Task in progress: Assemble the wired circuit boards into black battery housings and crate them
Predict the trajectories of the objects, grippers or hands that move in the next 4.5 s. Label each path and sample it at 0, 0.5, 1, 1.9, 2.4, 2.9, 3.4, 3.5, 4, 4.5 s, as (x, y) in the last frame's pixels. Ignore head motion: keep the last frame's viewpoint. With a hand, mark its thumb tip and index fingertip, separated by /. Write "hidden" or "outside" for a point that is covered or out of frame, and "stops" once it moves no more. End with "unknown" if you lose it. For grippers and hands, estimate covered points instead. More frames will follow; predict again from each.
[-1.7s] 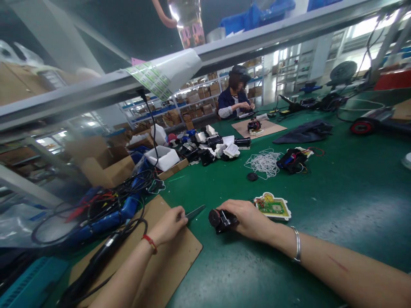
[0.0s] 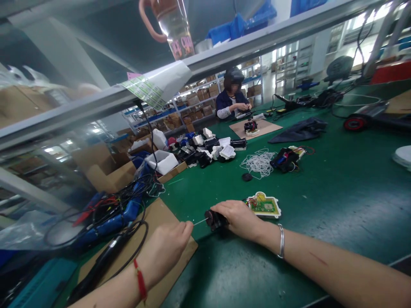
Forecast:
flat silver wrench: (196, 223) (197, 230) (199, 222) (204, 219) (181, 214) stops
black battery housing: (218, 220) (217, 220) (218, 212) (217, 217) (222, 212) (214, 218) (221, 224) (222, 223) (224, 223) (247, 234)
wired circuit board in white cover: (264, 205) (264, 205) (264, 205) (264, 205) (264, 205) (264, 205) (262, 207) (262, 207) (271, 206) (252, 197)
left hand: (182, 233)/(189, 236) (202, 239)/(194, 248) (206, 226)/(201, 233) (191, 228)/(198, 226) (196, 210)/(197, 194) (208, 228)/(204, 219) (211, 232)/(211, 222) (209, 231)/(211, 225) (209, 237)/(209, 231) (211, 233)/(212, 230)
right hand: (224, 220)/(211, 213) (216, 217)/(209, 215) (222, 208)/(210, 204) (219, 213)/(212, 210) (225, 218)/(217, 198) (223, 195)/(218, 186) (261, 198)/(260, 200) (261, 217)/(256, 191) (269, 217)/(266, 194) (255, 208)/(249, 188)

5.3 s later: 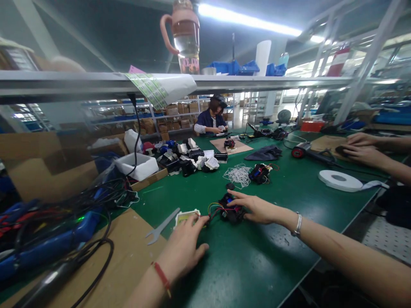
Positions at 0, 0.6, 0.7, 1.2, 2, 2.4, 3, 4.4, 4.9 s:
black battery housing: (231, 208) (222, 202) stops
wired circuit board in white cover: (187, 219) (214, 256) (215, 253) (233, 275) stops
thin white gasket loop: hidden hidden hidden (242, 165) (222, 223) (225, 270) (229, 262) (232, 251) (221, 233)
left hand: (206, 244)/(209, 218) (209, 236)/(209, 237) (207, 233)/(204, 238) (207, 231)/(207, 232) (218, 240)/(209, 211) (218, 253)/(217, 241) (209, 246)/(217, 242) (220, 247)/(217, 249) (207, 235)/(211, 237)
right hand: (249, 215)/(228, 207) (236, 173)/(233, 169) (235, 173)/(238, 171) (242, 161)/(242, 162) (223, 208)/(229, 209) (235, 258)/(240, 257) (245, 261)/(250, 265) (244, 249)/(244, 253) (234, 231)/(233, 234)

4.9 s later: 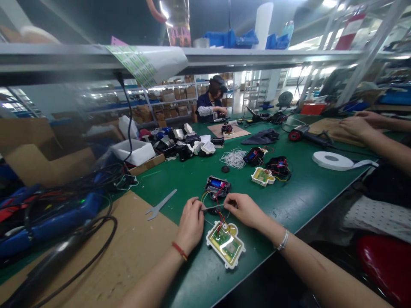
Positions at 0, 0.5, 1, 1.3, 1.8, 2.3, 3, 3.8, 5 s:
thin white gasket loop: (214, 208) (215, 199) (216, 186) (214, 185) (216, 182) (216, 181) (217, 181) (218, 182) (215, 184)
left hand: (201, 210)/(205, 211) (209, 194)/(206, 196) (209, 177)/(210, 178) (206, 178)/(207, 181) (211, 180)/(208, 180) (209, 178)/(206, 178) (207, 177)/(206, 179) (209, 179)/(214, 177) (199, 200)/(211, 194)
right hand: (226, 206)/(225, 208) (221, 200)/(223, 203) (224, 189)/(226, 191) (224, 185)/(226, 184) (218, 178)/(218, 177) (222, 177)/(221, 176) (221, 176)/(224, 173) (220, 175)/(219, 174) (220, 175)/(220, 174)

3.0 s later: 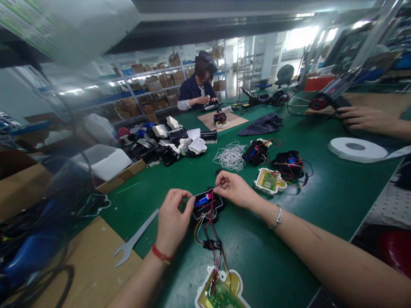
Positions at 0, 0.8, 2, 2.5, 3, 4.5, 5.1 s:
left hand: (193, 198)/(191, 200) (196, 200)/(203, 194) (183, 235)/(200, 223) (189, 232)/(206, 219) (200, 232)/(218, 218) (202, 224)/(222, 208) (211, 218)/(222, 199)

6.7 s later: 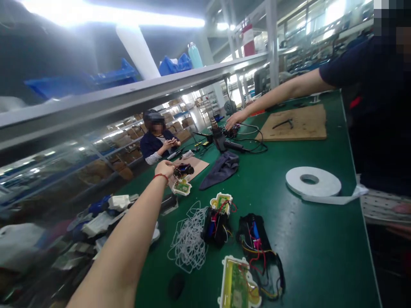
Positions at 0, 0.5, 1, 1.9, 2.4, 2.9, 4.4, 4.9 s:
wired circuit board in white cover: (182, 187) (190, 180) stops
black battery housing: (254, 240) (254, 240) (257, 245) outside hidden outside outside outside
wired circuit board in white cover: (238, 284) (238, 284) (238, 284) outside outside outside stops
round black cap: (177, 286) (177, 286) (177, 286) outside hidden hidden hidden hidden
left hand: (177, 163)/(175, 166) (162, 251)/(165, 239) outside unknown

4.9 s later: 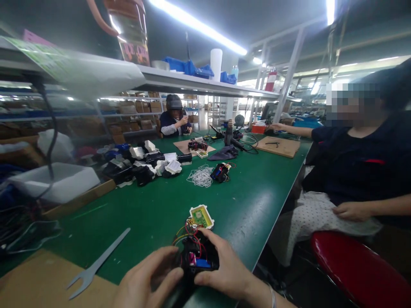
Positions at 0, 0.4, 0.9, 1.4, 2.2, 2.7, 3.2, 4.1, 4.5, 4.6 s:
flat silver wrench: (100, 261) (100, 261) (100, 261) (100, 261) (111, 248) (141, 261) (155, 300) (165, 282) (171, 292) (172, 292)
round black cap: (178, 261) (178, 261) (175, 265) (172, 265) (176, 262) (180, 259) (185, 274) (187, 271) (189, 281) (189, 280)
left hand: (178, 269)/(181, 254) (178, 270)/(181, 260) (176, 273)/(182, 258) (176, 273)/(175, 255) (108, 257)/(99, 260) (126, 271)/(126, 278) outside outside/(152, 306) (172, 299)/outside (175, 291)/outside
right hand: (195, 288)/(197, 229) (198, 279)/(195, 230) (195, 279)/(195, 230) (193, 277)/(195, 230) (193, 272)/(197, 229) (197, 270)/(201, 225) (208, 271)/(200, 229) (209, 275)/(193, 234) (208, 283)/(193, 228) (206, 281)/(193, 228)

